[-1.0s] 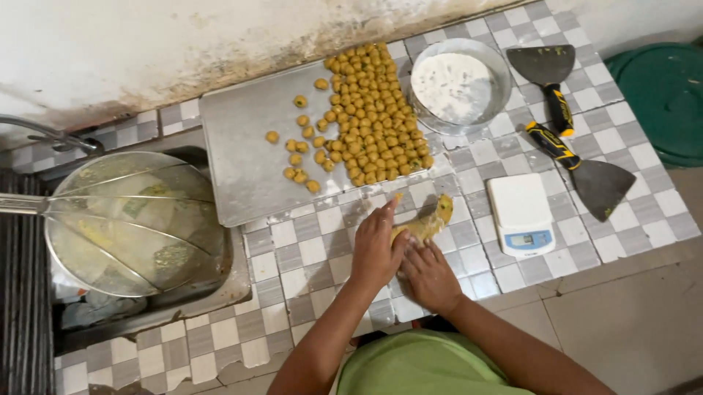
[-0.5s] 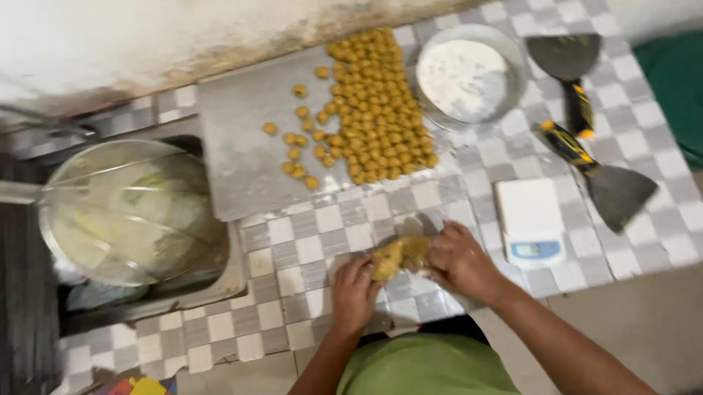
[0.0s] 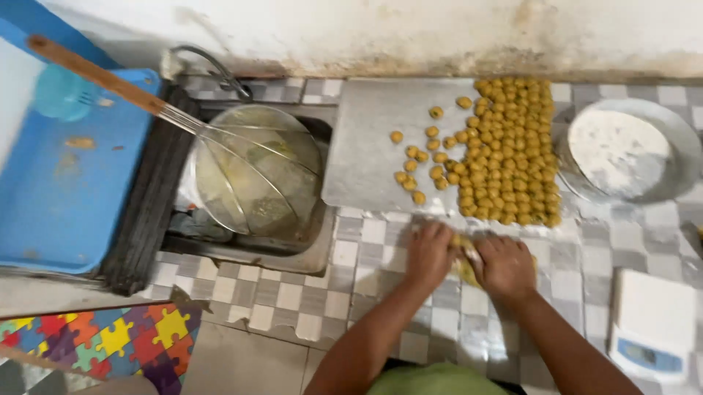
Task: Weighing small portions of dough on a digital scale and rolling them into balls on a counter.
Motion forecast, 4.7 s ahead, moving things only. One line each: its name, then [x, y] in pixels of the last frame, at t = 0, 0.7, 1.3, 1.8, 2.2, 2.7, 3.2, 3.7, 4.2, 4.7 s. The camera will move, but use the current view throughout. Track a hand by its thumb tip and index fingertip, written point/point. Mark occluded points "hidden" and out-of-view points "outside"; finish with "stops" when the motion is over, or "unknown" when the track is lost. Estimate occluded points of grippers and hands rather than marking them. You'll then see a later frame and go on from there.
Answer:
yellow dough log: [468, 259] [500, 262] [481, 274] [477, 294] [467, 267] [496, 307] [494, 300] [489, 292] [492, 265] [489, 280]
rough yellow dough lump: hidden hidden hidden [391, 235] [394, 240] [397, 241] [395, 243] [397, 239] [395, 242] [383, 248]
left hand: [459, 248]/[455, 241] [490, 263]/[485, 257] [479, 284]/[482, 261] [410, 262]/[388, 229] [408, 253]/[399, 233] [412, 260]/[402, 239] [409, 260]/[401, 239] [409, 260]/[401, 240] [412, 262]/[395, 235] [401, 286]/[378, 264]
right hand: [468, 257]/[475, 247] [492, 306]/[495, 267] [498, 291]/[499, 270] [468, 325]/[471, 283] [454, 282]/[464, 260] [463, 326]/[478, 293] [459, 340]/[475, 308] [458, 284]/[478, 252] [465, 243]/[499, 209] [589, 130]/[617, 103]

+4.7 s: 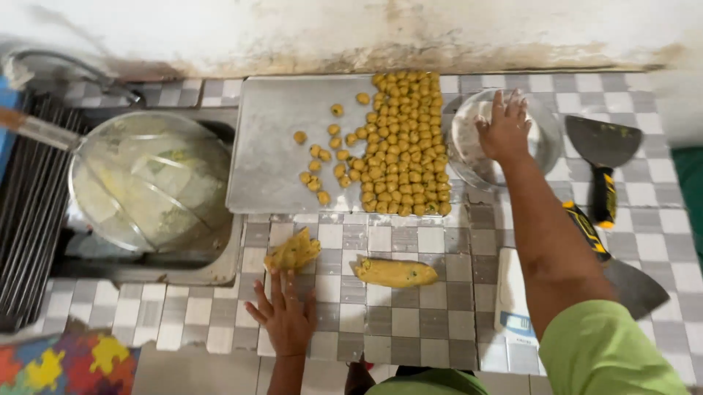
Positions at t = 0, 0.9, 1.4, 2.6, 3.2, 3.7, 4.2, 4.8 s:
yellow dough log: [395, 272] [388, 267] [389, 282] [403, 275] [413, 311] [417, 312] [420, 290] [423, 312]
left hand: [312, 290]/[287, 270] [306, 290]/[284, 274] [307, 299]/[288, 276] [396, 269]/[390, 236] [421, 347]/[412, 297] [393, 331]/[375, 288] [370, 296]/[346, 261] [404, 342]/[391, 293]
right hand: [476, 119]/[498, 93] [384, 279]/[373, 268] [387, 292]/[380, 262] [404, 295]/[413, 251] [392, 347]/[403, 295] [431, 331]/[440, 287] [356, 279]/[369, 233] [383, 333]/[392, 292]

